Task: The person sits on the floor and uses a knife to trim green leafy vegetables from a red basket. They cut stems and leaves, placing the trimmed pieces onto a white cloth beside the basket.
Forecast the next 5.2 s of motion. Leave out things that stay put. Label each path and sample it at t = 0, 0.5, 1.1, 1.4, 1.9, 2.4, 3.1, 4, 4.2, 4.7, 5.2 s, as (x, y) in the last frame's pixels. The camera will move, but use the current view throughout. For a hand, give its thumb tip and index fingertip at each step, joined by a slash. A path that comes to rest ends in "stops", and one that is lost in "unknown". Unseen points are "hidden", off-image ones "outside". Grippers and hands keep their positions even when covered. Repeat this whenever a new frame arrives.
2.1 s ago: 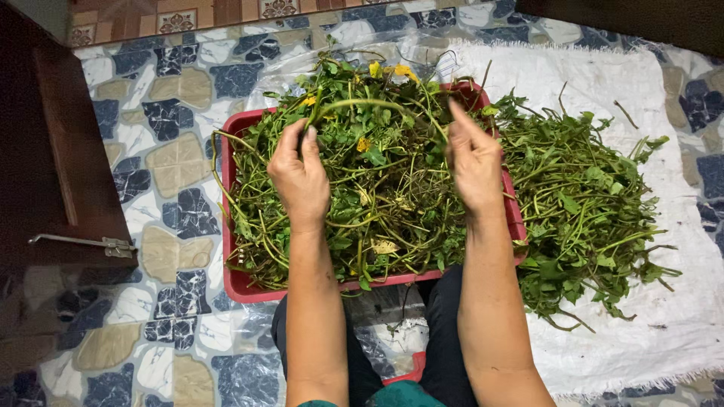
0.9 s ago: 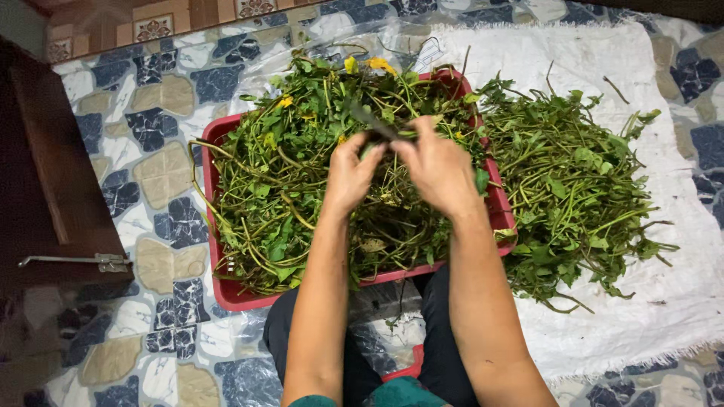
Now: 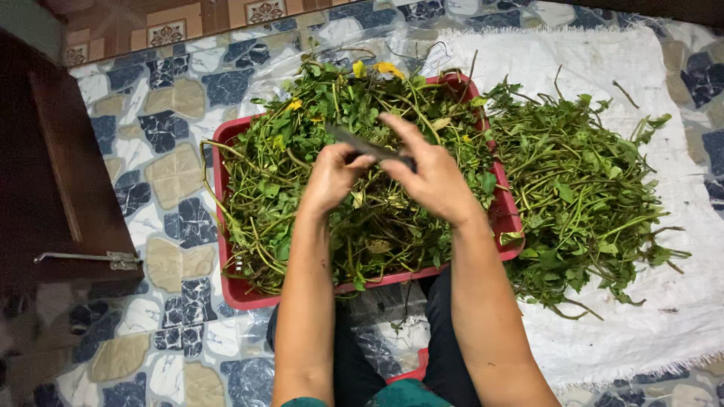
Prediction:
large dark-handled knife: (371, 148) (404, 110) (403, 111) (530, 67) (394, 128) (452, 94) (369, 151) (423, 97) (514, 75) (463, 112) (458, 101)
green vine stem: (371, 161) (384, 128) (416, 120) (397, 139) hidden hidden hidden hidden hidden hidden hidden
long yellow-green stem: hidden hidden hidden hidden hidden hidden (378, 147) (412, 135) (398, 134) (418, 123) (417, 89)
left hand: (372, 161)/(376, 156) (353, 148)/(352, 141) (369, 152)/(375, 158) (382, 160)/(386, 162) (375, 158)/(354, 129) (374, 179)/(375, 177) (365, 162)/(374, 154) (391, 152)/(393, 142) (392, 145)/(392, 135) (395, 159)/(385, 148) (365, 154)/(366, 147)
right hand: (388, 165)/(390, 122) (411, 131)/(424, 112) (417, 136)/(430, 116) (527, 74)/(571, 68) (411, 143)/(423, 132) (452, 118)/(471, 92) (381, 167)/(388, 131) (436, 107)/(453, 97) (483, 106)/(521, 74) (468, 117)/(464, 102) (455, 125)/(494, 65)

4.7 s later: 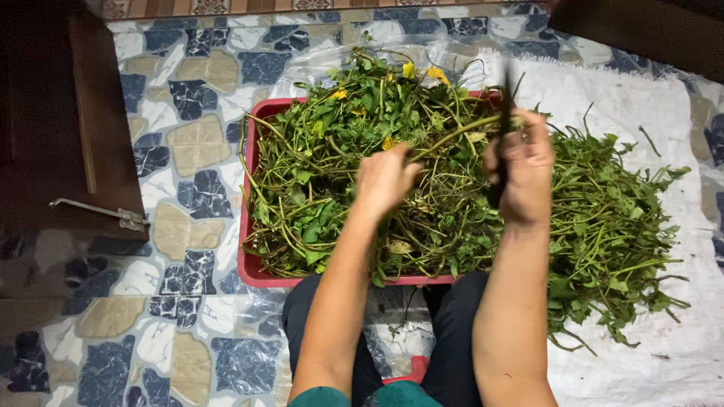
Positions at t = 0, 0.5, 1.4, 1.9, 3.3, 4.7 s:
large dark-handled knife: (505, 130) (504, 118) (508, 124) (563, 107) (436, 137) (592, 132)
long yellow-green stem: (455, 133) (461, 100) (446, 143) hidden hidden hidden
left hand: (423, 165)/(415, 152) (398, 154)/(399, 147) (429, 162)/(431, 150) (362, 187)/(351, 157) (399, 144)/(396, 133) (357, 181)/(351, 159)
right hand: (509, 135)/(506, 121) (498, 140)/(545, 89) (499, 145)/(515, 104) (537, 123)/(598, 108) (432, 169)/(428, 159) (558, 129)/(574, 117)

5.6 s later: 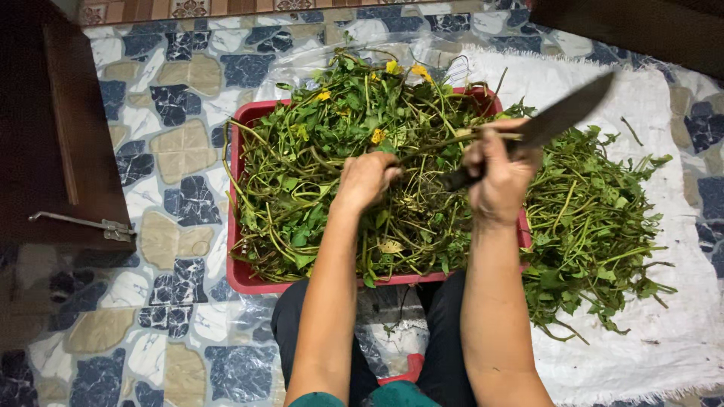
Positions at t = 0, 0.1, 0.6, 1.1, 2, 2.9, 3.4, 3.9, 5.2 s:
large dark-handled knife: (537, 128) (578, 142) (492, 129) (427, 120) (520, 110) (524, 101) (526, 96) (407, 145) (546, 92)
long bare green stem: (447, 142) (470, 126) (434, 86) (482, 137) hidden hidden hidden hidden hidden
thick green vine stem: hidden hidden hidden hidden (453, 131) (408, 127) (453, 155) (407, 157) (416, 148)
left hand: (403, 168)/(396, 158) (404, 153)/(402, 150) (359, 131)/(358, 122) (419, 150)/(419, 147) (409, 155)/(408, 141) (388, 145)/(396, 134) (433, 164)/(434, 155) (398, 166)/(401, 152) (406, 160)/(407, 157)
right hand: (490, 131)/(495, 130) (550, 126)/(547, 125) (479, 148)/(523, 87) (438, 141)/(458, 123) (535, 117)/(499, 109) (430, 154)/(430, 122) (522, 104)/(555, 99) (425, 160)/(431, 139) (538, 105)/(588, 97)

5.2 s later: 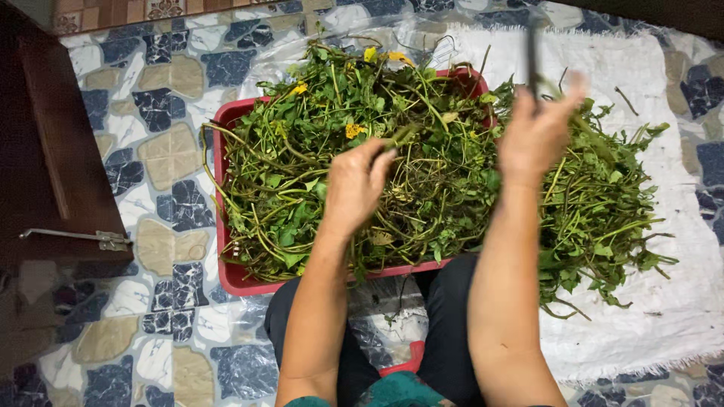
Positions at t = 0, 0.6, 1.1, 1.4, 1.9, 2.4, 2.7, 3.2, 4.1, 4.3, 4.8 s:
large dark-handled knife: (532, 68) (431, 111) (425, 112) (413, 112) (402, 121) (406, 120) (410, 119) stops
left hand: (392, 149)/(393, 146) (379, 161)/(368, 135) (338, 191)/(337, 185) (360, 176)/(360, 171) (361, 187)/(363, 184) (387, 209)/(382, 203) (379, 204)/(379, 199) (406, 215)/(404, 216) (383, 191)/(378, 188) (384, 179)/(385, 170) (402, 190)/(404, 182)
right hand: (524, 81)/(575, 69) (442, 134)/(453, 121) (430, 133)/(472, 92) (417, 136)/(440, 102) (404, 141)/(419, 119) (410, 141)/(425, 118) (413, 140)/(428, 118) stops

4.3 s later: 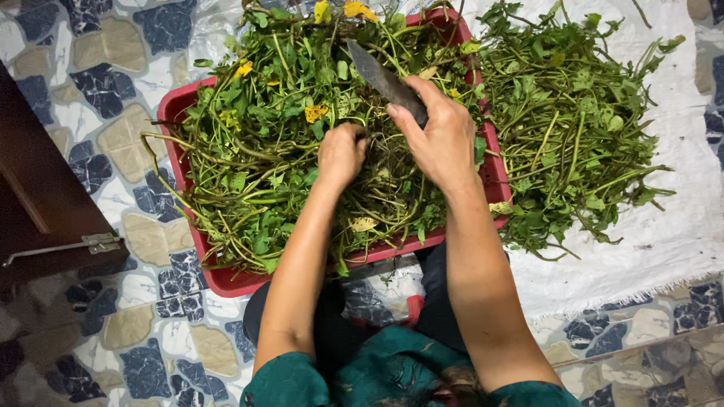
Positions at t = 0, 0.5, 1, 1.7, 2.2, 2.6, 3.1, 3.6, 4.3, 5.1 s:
bunch of stems with yellowed leaves: hidden hidden hidden hidden hidden (340, 127) (358, 119) (375, 113) (371, 120) (367, 127)
left hand: (366, 141)/(366, 131) (386, 152)/(388, 143) (327, 167)/(325, 165) (344, 157)/(345, 158) (335, 154)/(337, 151) (327, 104)/(324, 101) (393, 108)/(391, 100) (361, 140)/(365, 121) (342, 124)/(348, 123) (344, 129)/(354, 115)

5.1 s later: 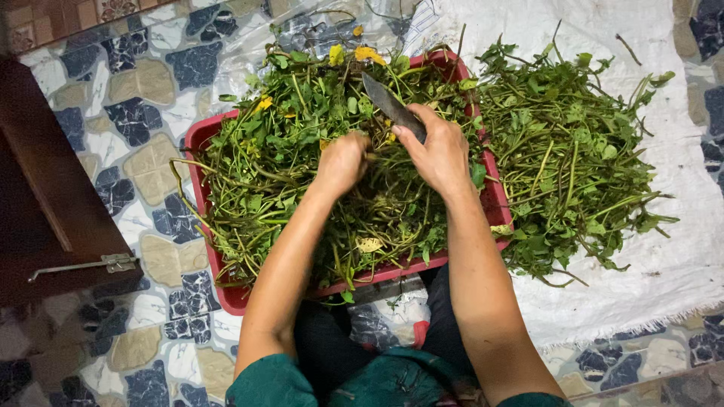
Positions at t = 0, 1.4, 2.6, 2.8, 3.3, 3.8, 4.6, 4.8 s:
large dark-handled knife: (393, 107) (398, 89) (393, 130) (402, 107) (481, 81) (379, 138) (477, 98) (414, 121)
bunch of stems with yellowed leaves: (373, 156) (361, 121) (362, 92) (357, 87) (346, 101) (320, 58) (381, 157) (358, 95)
left hand: (352, 158)/(362, 145) (369, 122)/(368, 112) (354, 78)/(361, 79) (340, 78)/(347, 82) (349, 91)/(348, 97) (311, 42)/(318, 50) (390, 152)/(390, 151) (357, 63)/(355, 85)
right hand: (396, 130)/(408, 112) (403, 120)/(406, 103) (380, 143)/(382, 141) (393, 147)/(392, 147) (455, 100)/(464, 92) (367, 169)/(359, 154) (451, 98)/(441, 108) (399, 128)/(393, 123)

